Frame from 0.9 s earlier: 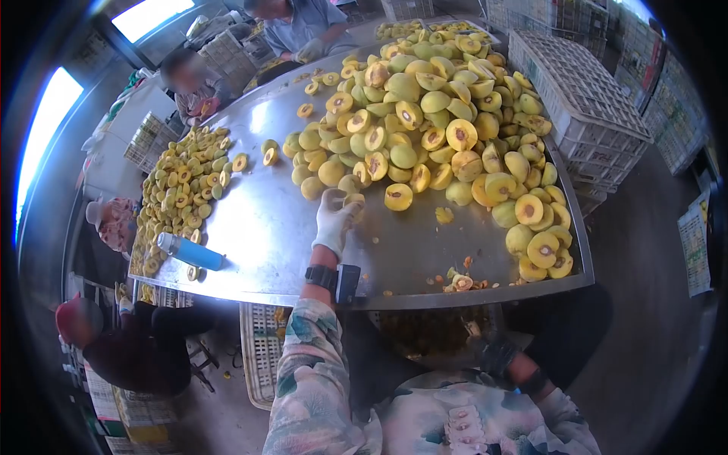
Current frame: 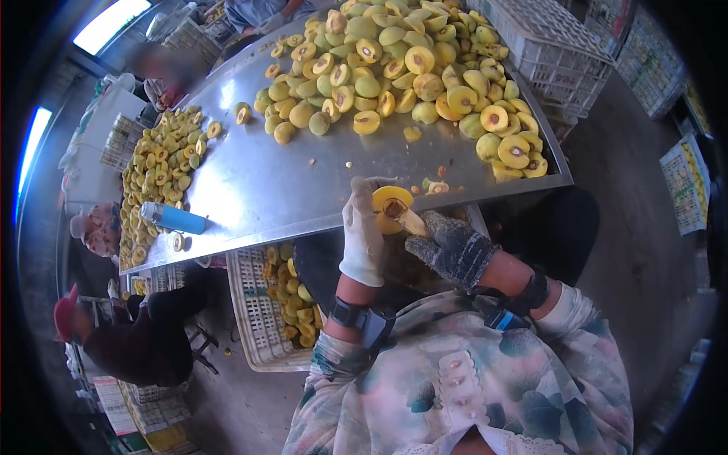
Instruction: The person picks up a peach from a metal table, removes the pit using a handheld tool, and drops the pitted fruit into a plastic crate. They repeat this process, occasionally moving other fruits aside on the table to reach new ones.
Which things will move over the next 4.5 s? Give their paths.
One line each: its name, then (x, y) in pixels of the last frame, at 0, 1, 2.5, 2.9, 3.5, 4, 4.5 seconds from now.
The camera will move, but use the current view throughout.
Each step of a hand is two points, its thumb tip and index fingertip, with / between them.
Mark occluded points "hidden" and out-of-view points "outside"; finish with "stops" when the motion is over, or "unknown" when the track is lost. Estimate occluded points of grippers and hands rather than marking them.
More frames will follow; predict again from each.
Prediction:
yellow peach half: (390, 208) (412, 225) hidden hidden hidden hidden hidden
yellow peach half: (284, 133) (284, 133) (284, 133) (303, 138) (352, 170) (392, 210) (404, 215)
wooden-handled pitting tool: (412, 222) (422, 247) (469, 243) (464, 238) (430, 223) (414, 227) (426, 241)
left hand: (353, 181)/(388, 185) (395, 201)/(409, 206) (282, 147)/(262, 128) (311, 149)/(299, 133) (320, 168)/(345, 150) (361, 192)/(380, 183) (396, 206)/(398, 190)
right hand: (409, 244)/(419, 229) (435, 258)/(421, 266) (470, 283)/(468, 265) (472, 268)/(463, 257) (430, 251)/(426, 248) (408, 246)/(404, 249) (425, 268)/(415, 265)

